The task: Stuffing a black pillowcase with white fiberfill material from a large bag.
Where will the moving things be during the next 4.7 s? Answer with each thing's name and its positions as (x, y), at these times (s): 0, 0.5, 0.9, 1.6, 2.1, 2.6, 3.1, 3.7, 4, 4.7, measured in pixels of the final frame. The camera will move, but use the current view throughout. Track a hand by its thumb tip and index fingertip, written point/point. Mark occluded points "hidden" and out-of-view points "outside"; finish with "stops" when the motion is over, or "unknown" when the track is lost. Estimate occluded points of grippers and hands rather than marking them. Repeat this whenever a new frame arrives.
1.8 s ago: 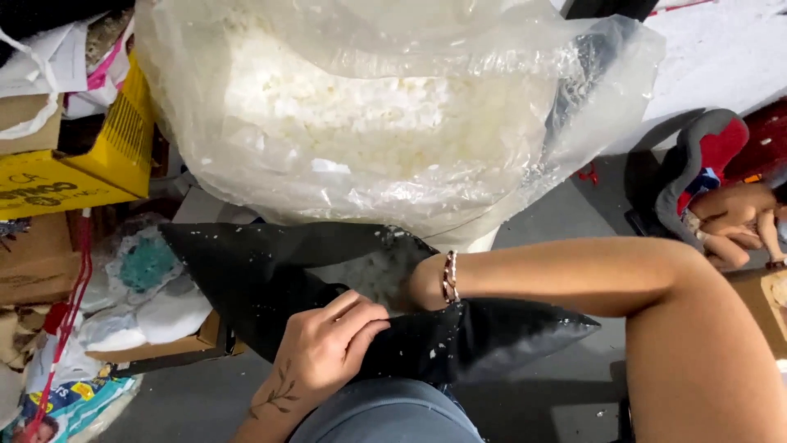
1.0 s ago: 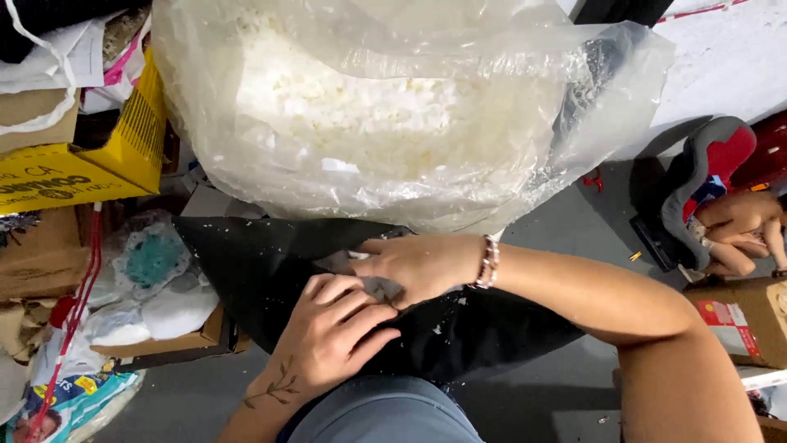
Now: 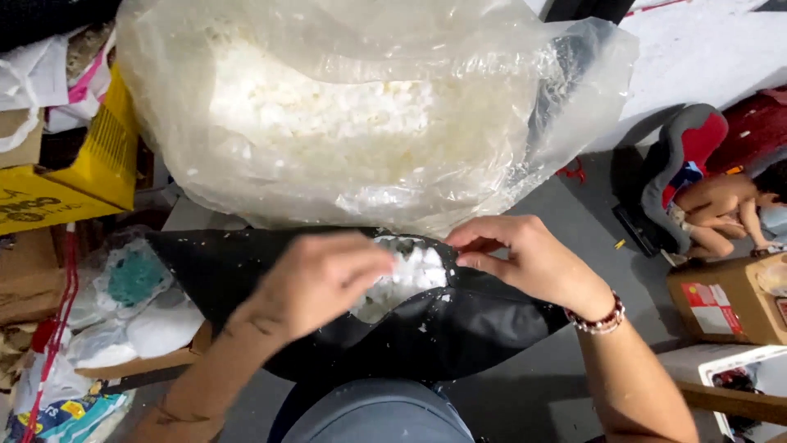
black pillowcase: (369, 314) (367, 312) (369, 309) (366, 309) (361, 308) (368, 316) (364, 319) (382, 317) (377, 327) (345, 356)
left hand: (377, 261)/(389, 265) (390, 287)/(381, 289) (419, 285)/(432, 279) (413, 275)/(418, 264) (381, 285)/(375, 286) (392, 283)/(386, 297) (394, 346)/(383, 306) (390, 276)/(388, 280) (387, 281)/(384, 291) (358, 265)/(367, 254)
right hand: (457, 261)/(445, 249) (458, 296)/(457, 288) (457, 284)/(450, 275) (443, 149)/(437, 141) (452, 224)/(444, 221) (462, 308)/(459, 290) (477, 316)/(477, 311) (420, 317)/(438, 265) (379, 303)/(389, 279) (382, 264)/(400, 269)

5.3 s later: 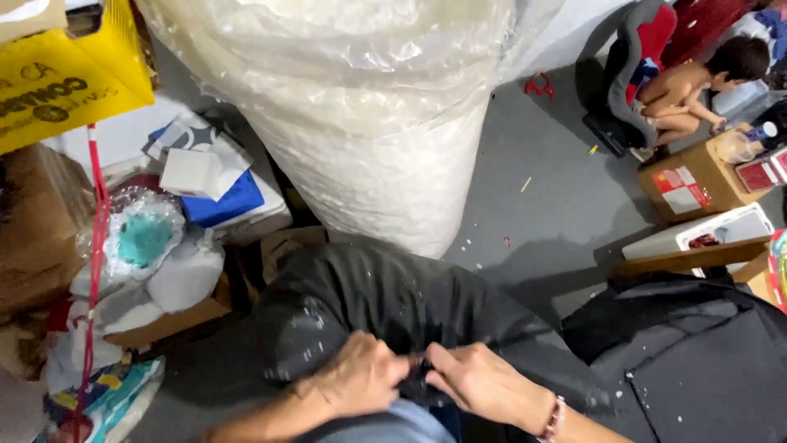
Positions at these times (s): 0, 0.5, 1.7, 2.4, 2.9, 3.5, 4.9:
black pillowcase: (412, 326) (396, 342) (443, 237) (408, 130) (435, 150) (424, 163) (394, 150)
left hand: (405, 390)/(429, 361) (412, 436)/(423, 423) (406, 215)/(408, 199) (380, 15)/(365, 37) (404, 113)/(414, 99) (395, 166)/(412, 151) (382, 130)/(378, 118)
right hand: (425, 381)/(437, 370) (388, 276)/(404, 265) (601, 204)/(547, 149) (415, 169)/(431, 112) (578, 64)/(574, 61) (376, 19)/(366, 6) outside

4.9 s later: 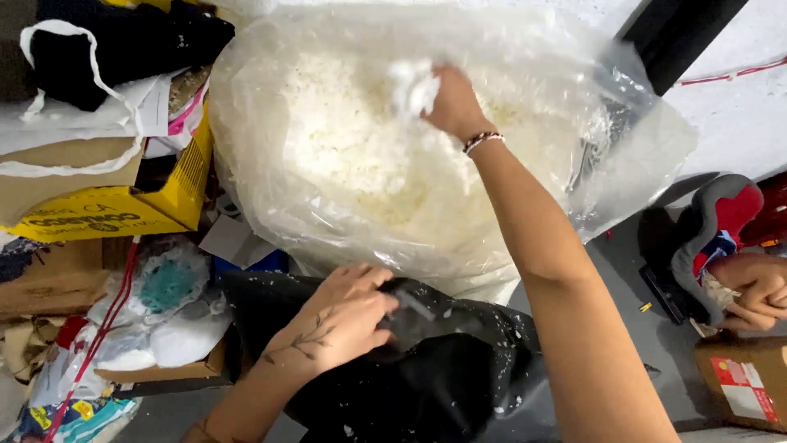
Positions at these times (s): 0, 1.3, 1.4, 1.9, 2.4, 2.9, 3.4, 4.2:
black pillowcase: (393, 363) (395, 361) (403, 368) (406, 364) (405, 361) (402, 369) (414, 363) (395, 341)
handful of white fiberfill: (413, 89) (408, 155) (432, 160) (405, 309) hidden hidden hidden hidden
left hand: (387, 338)/(389, 317) (371, 350)/(399, 266) (371, 352)/(399, 263) (394, 353)/(414, 257) (383, 352)/(409, 267) (396, 361)/(412, 267) (399, 347)/(403, 282) (398, 338)/(412, 268)
right hand: (419, 114)/(415, 98) (395, 184)/(405, 161) (399, 195)/(405, 154) (413, 299)/(412, 300) (391, 327)/(397, 320) (386, 348)/(373, 322) (417, 327)/(391, 307) (408, 217)/(388, 215)

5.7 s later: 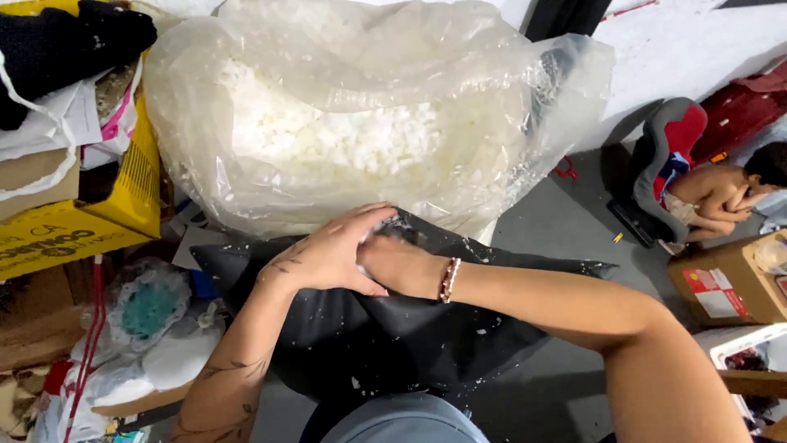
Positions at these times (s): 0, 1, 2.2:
black pillowcase: (387, 314) (399, 317) (415, 306)
left hand: (388, 301)/(393, 209) (391, 268)/(395, 227) (480, 355)/(480, 309)
right hand: (376, 277)/(363, 265) (419, 299)/(366, 260) (443, 183)/(435, 147)

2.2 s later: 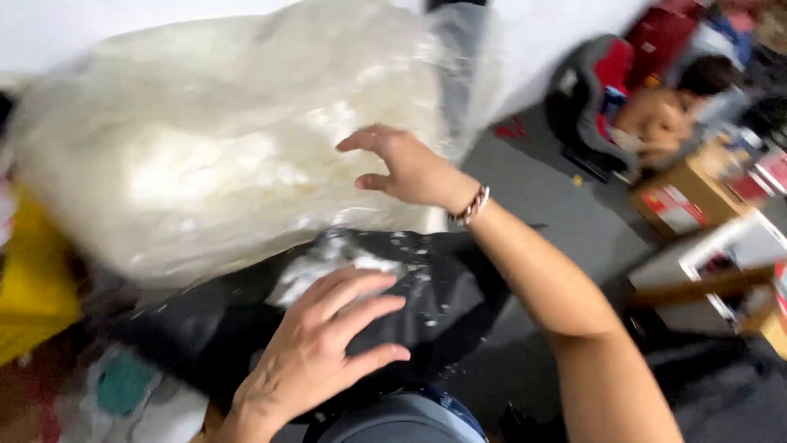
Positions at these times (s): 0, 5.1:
right hand: (357, 184)/(340, 150) outside

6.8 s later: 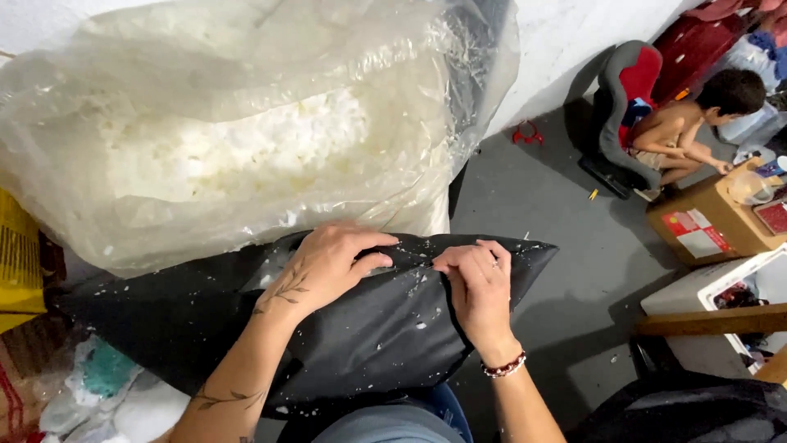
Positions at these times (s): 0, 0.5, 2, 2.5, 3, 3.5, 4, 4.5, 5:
black pillowcase: (314, 326) (314, 321) (304, 316) stops
left hand: (387, 254)/(395, 240) (371, 251)/(376, 251) (386, 293)/(386, 296) (389, 276)/(375, 279) (378, 274)/(374, 278) stops
right hand: (439, 261)/(438, 267) (442, 256)/(442, 259) (444, 264)/(443, 265) (445, 262)/(444, 263) (442, 249)/(443, 251) (382, 255)/(383, 259) (414, 254)/(416, 255) (424, 261)/(426, 263) (444, 254)/(442, 263)

